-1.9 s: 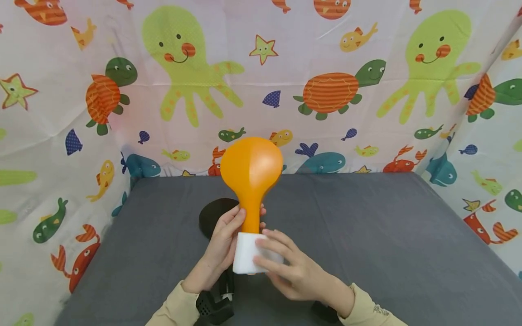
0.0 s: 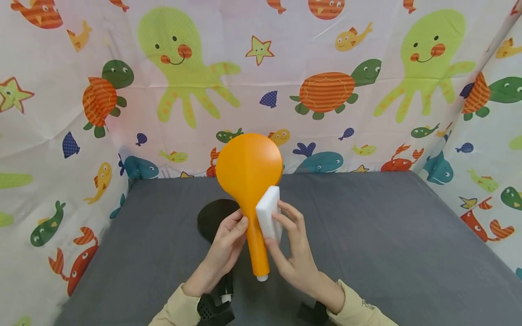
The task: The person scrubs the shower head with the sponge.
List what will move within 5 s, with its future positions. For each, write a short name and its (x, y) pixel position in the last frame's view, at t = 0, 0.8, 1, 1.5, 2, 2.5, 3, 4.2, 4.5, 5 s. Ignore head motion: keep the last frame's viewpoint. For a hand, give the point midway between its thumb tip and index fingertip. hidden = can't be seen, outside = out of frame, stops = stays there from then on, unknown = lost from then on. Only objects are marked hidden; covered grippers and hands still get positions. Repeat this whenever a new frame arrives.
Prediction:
orange shower head: (252, 195) (256, 198) (252, 195) (261, 201) (281, 220) (290, 232) (289, 233) (265, 222) stops
black shower head: (214, 228) (214, 228) (214, 228) (214, 228) (214, 228) (214, 228) (214, 228) (214, 228) (214, 232) (213, 212)
white sponge: (269, 215) (280, 206) (270, 224) (286, 274) (323, 246) (318, 254) (317, 254) (314, 255) (314, 253) (302, 224)
left hand: (256, 212) (259, 216) (258, 214) (262, 216) (277, 228) (284, 239) (285, 240) (217, 242) (224, 245) (229, 232)
right hand: (269, 231) (277, 211) (272, 226) (289, 273) (320, 244) (314, 256) (312, 257) (309, 249) (309, 252) (297, 227)

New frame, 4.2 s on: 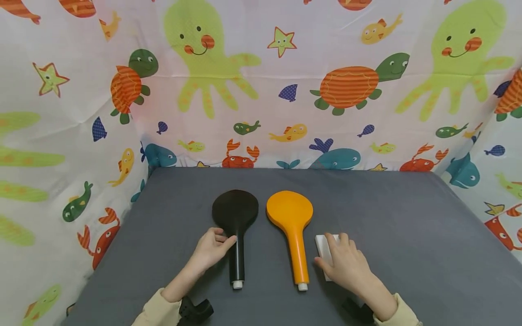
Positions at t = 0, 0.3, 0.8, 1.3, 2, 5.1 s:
black shower head: (236, 227) (236, 227) (238, 208) (267, 201) (270, 199) (269, 196)
white sponge: (327, 252) (327, 250) (317, 221) (253, 209) (250, 213) (249, 216)
left hand: (232, 233) (237, 237) (244, 224) (259, 230) stops
right hand: (321, 246) (322, 249) (311, 223) (259, 220) stops

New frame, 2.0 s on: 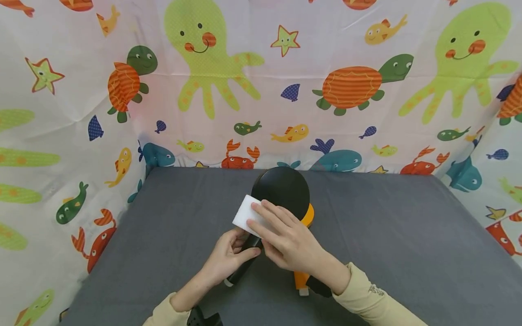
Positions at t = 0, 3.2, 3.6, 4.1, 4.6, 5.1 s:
black shower head: (275, 203) (271, 199) (264, 212) (262, 210) (267, 193) (259, 209)
white sponge: (251, 216) (250, 219) (292, 179) (276, 190) (256, 214) (276, 190)
right hand: (261, 224) (263, 224) (289, 191) (282, 205) (268, 221) (280, 205)

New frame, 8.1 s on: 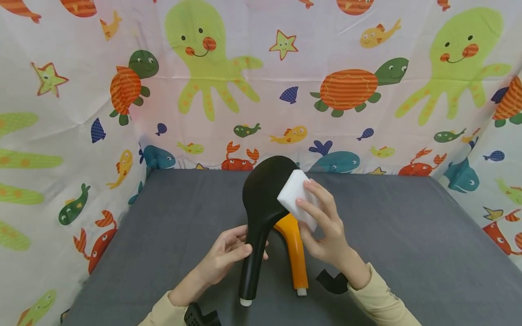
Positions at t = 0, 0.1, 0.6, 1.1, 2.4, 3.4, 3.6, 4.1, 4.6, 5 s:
black shower head: (262, 216) (264, 217) (262, 210) (272, 216) (261, 220) (263, 218) (262, 219) (259, 218) (252, 225) (257, 219)
white sponge: (297, 196) (307, 186) (314, 192) (316, 174) (299, 187) (306, 184) (298, 187) (296, 182) (260, 208) (273, 195)
left hand: (262, 238) (263, 239) (260, 231) (260, 233) (252, 224) (249, 222) (249, 222) stops
right hand: (302, 206) (310, 195) (319, 189) (323, 177) (307, 195) (303, 194) (295, 199) (291, 197) (265, 219) (273, 211)

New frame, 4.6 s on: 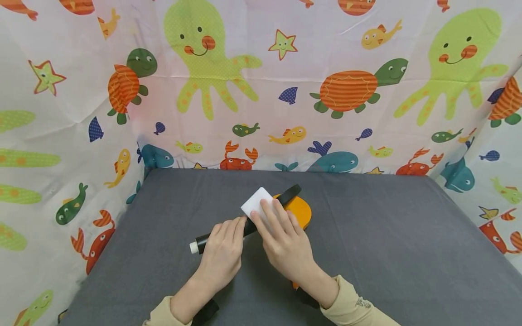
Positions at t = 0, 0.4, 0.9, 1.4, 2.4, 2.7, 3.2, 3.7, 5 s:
black shower head: (251, 225) (257, 218) (262, 220) (265, 219) (268, 228) stops
white sponge: (260, 207) (273, 195) (306, 174) (278, 199) (274, 195) (294, 182) (304, 179) (276, 205) (285, 195)
left hand: (245, 223) (245, 224) (252, 227) (257, 231) (269, 242) stops
right hand: (265, 219) (273, 211) (302, 185) (284, 213) (279, 210) (291, 196) (298, 190) (282, 216) (286, 206)

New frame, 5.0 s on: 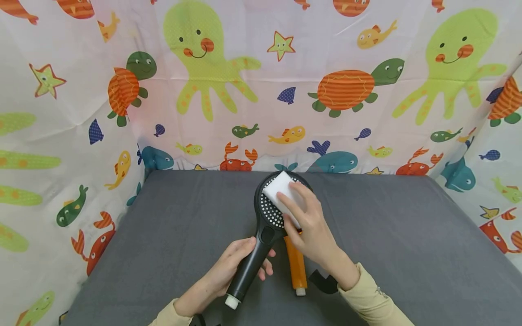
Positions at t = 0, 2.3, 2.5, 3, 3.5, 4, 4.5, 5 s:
black shower head: (268, 227) (259, 195) (250, 207) (252, 205) (248, 206) (244, 206) (255, 217) (251, 210)
white sponge: (282, 195) (256, 212) (237, 275) (246, 236) (246, 237) (235, 293) (276, 202) (241, 282)
left hand: (267, 243) (251, 229) (246, 229) (245, 227) unknown
right hand: (284, 205) (256, 236) (246, 283) (251, 256) (253, 255) (245, 295) (272, 223) (252, 286)

